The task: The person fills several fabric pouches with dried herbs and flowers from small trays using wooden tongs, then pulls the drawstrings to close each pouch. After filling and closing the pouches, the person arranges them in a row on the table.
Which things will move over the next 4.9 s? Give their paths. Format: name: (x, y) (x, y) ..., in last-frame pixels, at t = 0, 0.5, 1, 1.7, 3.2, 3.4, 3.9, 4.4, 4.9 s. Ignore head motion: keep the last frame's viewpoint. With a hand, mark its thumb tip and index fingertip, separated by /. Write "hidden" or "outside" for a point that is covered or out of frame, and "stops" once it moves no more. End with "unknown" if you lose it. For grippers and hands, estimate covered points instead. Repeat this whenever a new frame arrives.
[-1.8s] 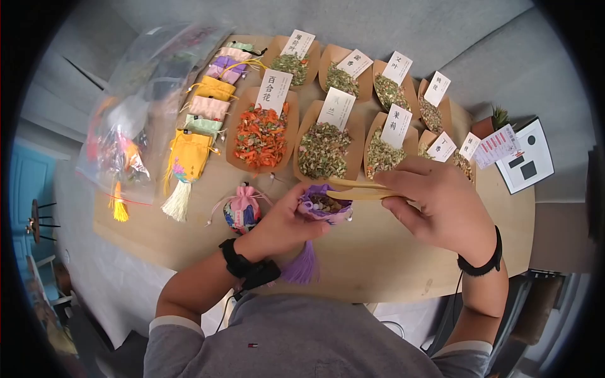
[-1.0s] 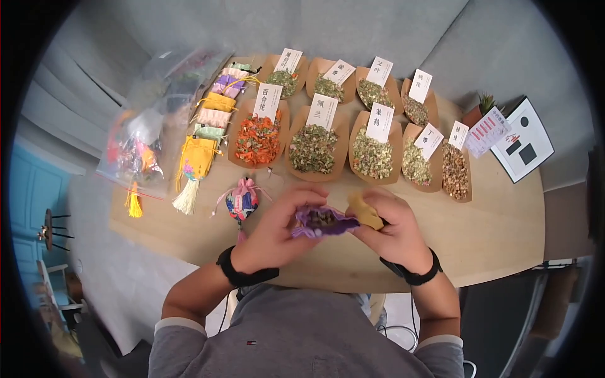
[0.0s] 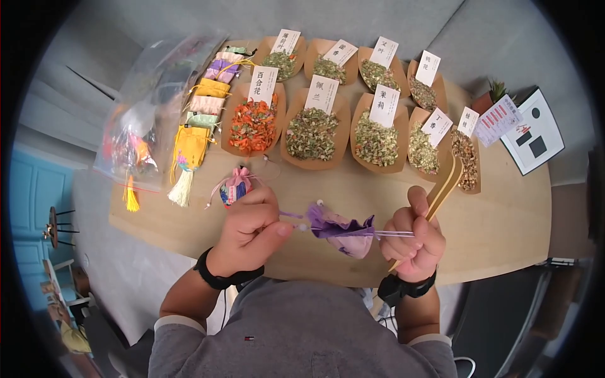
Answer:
wooden tongs: (431, 208) (414, 202) (370, 208) (379, 213) (385, 236) (335, 229) (326, 184) (316, 183) (359, 211)
purple pouch with purple tassel: (346, 235) (351, 238) (345, 204) (339, 212) (298, 269) (284, 236) (276, 223) (280, 199) (286, 190)
left hand: (286, 232)/(270, 234) (317, 246)/(319, 236) (326, 212)/(332, 198) (288, 207)/(299, 172) (301, 296)/(293, 256) (293, 260)/(277, 228) (275, 246)/(253, 185) (270, 255)/(261, 203) (182, 145)/(183, 122)
right hand: (418, 223)/(417, 213) (420, 205)/(407, 210) (339, 220)/(337, 184) (348, 214)/(341, 200) (397, 253)/(365, 205) (311, 258)/(308, 219) (303, 197)/(304, 199) (304, 195)/(304, 186) (349, 221)/(349, 200)

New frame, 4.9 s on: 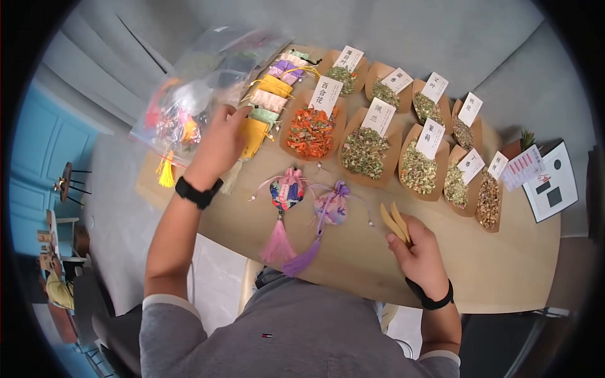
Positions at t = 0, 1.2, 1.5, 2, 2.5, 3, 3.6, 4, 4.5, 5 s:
wooden tongs: (401, 230) (404, 194) (398, 197) (413, 208) (422, 226) (437, 203) (452, 178) (443, 175) (445, 175) (460, 173)
yellow pouch with cream tassel: (249, 138) (375, 206) (372, 211) (386, 217) (389, 242) (393, 226) (406, 203) (409, 215) (410, 205) (406, 203)
left hand: (241, 133)/(247, 112) (352, 242)/(371, 231) (358, 244)/(371, 225) (374, 249)/(384, 238) (388, 275)/(406, 223) (404, 250)/(406, 199) (418, 227)/(410, 181) (416, 238)/(415, 194) (421, 232)/(418, 189) (418, 229)/(411, 184)
right hand: (390, 237)/(393, 218) (396, 216)/(403, 212) (393, 215)/(397, 210) (404, 224)/(406, 218) (407, 239)/(412, 242) (433, 215)/(434, 213) (459, 187)/(463, 182) (448, 182)/(451, 178) (456, 185)/(451, 177) (473, 183)/(471, 175)

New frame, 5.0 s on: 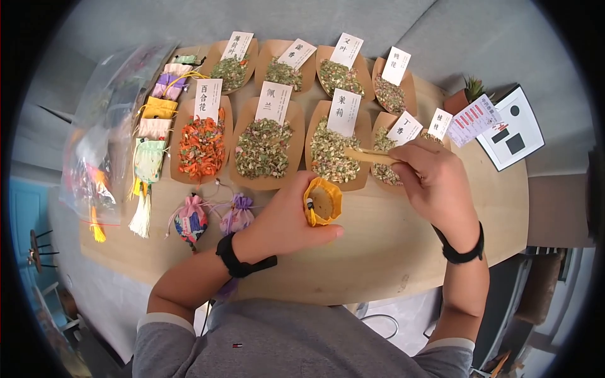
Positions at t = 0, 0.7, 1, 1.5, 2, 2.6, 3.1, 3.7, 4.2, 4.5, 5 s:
wooden tongs: (380, 158) (378, 158) (368, 161) (361, 167) (375, 159) (360, 196) (373, 166) (360, 171) (374, 165) (373, 187) (370, 191)
right hand: (402, 167)/(397, 158) (394, 166)/(396, 162) (379, 165)/(381, 165) (379, 175)/(375, 172) (393, 169)/(390, 162) (388, 211)/(381, 199) (385, 172)/(390, 173) (378, 180)/(373, 178) (388, 174)/(392, 167) (402, 198)/(398, 189) (393, 195)/(391, 190)

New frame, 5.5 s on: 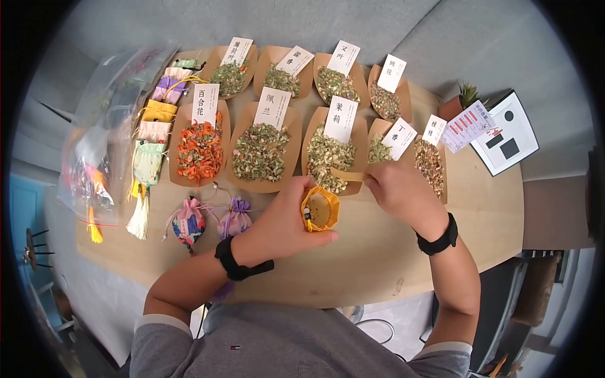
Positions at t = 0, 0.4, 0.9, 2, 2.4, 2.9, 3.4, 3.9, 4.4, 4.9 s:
wooden tongs: (359, 177) (355, 180) (365, 171) (376, 181) (357, 181) (356, 163) (351, 168) (371, 166) (357, 209) (366, 156)
right hand: (372, 183)/(374, 182) (371, 189)/(367, 185) (381, 178)/(380, 175) (392, 191)/(394, 183) (373, 192)/(373, 186) (370, 169)/(367, 165) (367, 177)/(367, 174) (386, 175)/(386, 167) (380, 220)/(376, 207) (373, 160)/(376, 158)

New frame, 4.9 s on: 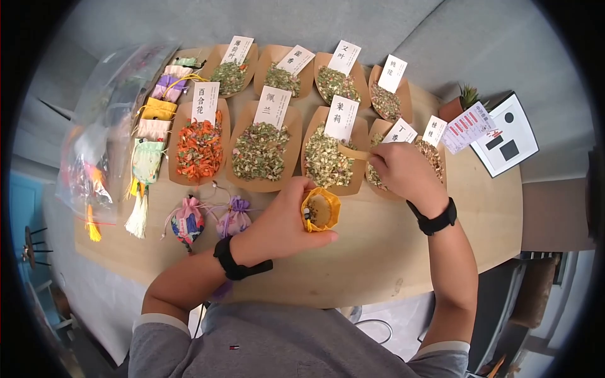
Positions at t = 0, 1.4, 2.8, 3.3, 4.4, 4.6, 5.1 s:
wooden tongs: (366, 156) (373, 161) (348, 174) (352, 172) (356, 213) (370, 182) (359, 161)
right hand: (374, 161)/(376, 159) (386, 172)/(388, 164) (358, 183)/(363, 179) (366, 181)/(367, 180) (379, 223)/(383, 218) (386, 192)/(389, 190) (368, 168)/(374, 171)

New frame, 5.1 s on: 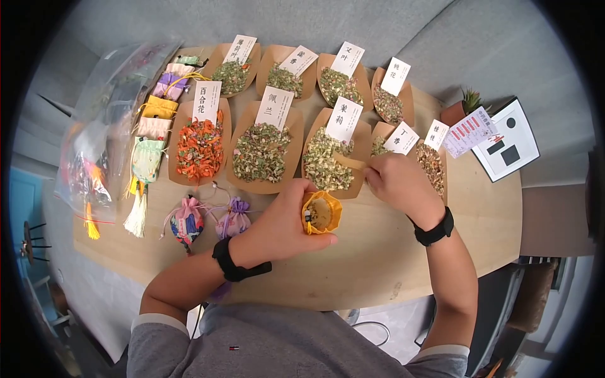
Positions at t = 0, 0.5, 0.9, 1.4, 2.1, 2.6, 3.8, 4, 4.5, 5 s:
wooden tongs: (360, 164) (350, 177) (348, 175) (369, 167) (352, 213) (366, 183) (367, 166) (373, 169) (357, 208) (369, 168)
right hand: (369, 172)/(375, 174) (360, 186)/(364, 178) (365, 183)/(365, 180) (384, 179)/(387, 171) (377, 227)/(372, 211) (380, 197)/(378, 182) (380, 179)/(382, 171) (390, 182)/(389, 170) (378, 224)/(375, 209) (380, 178)/(387, 178)

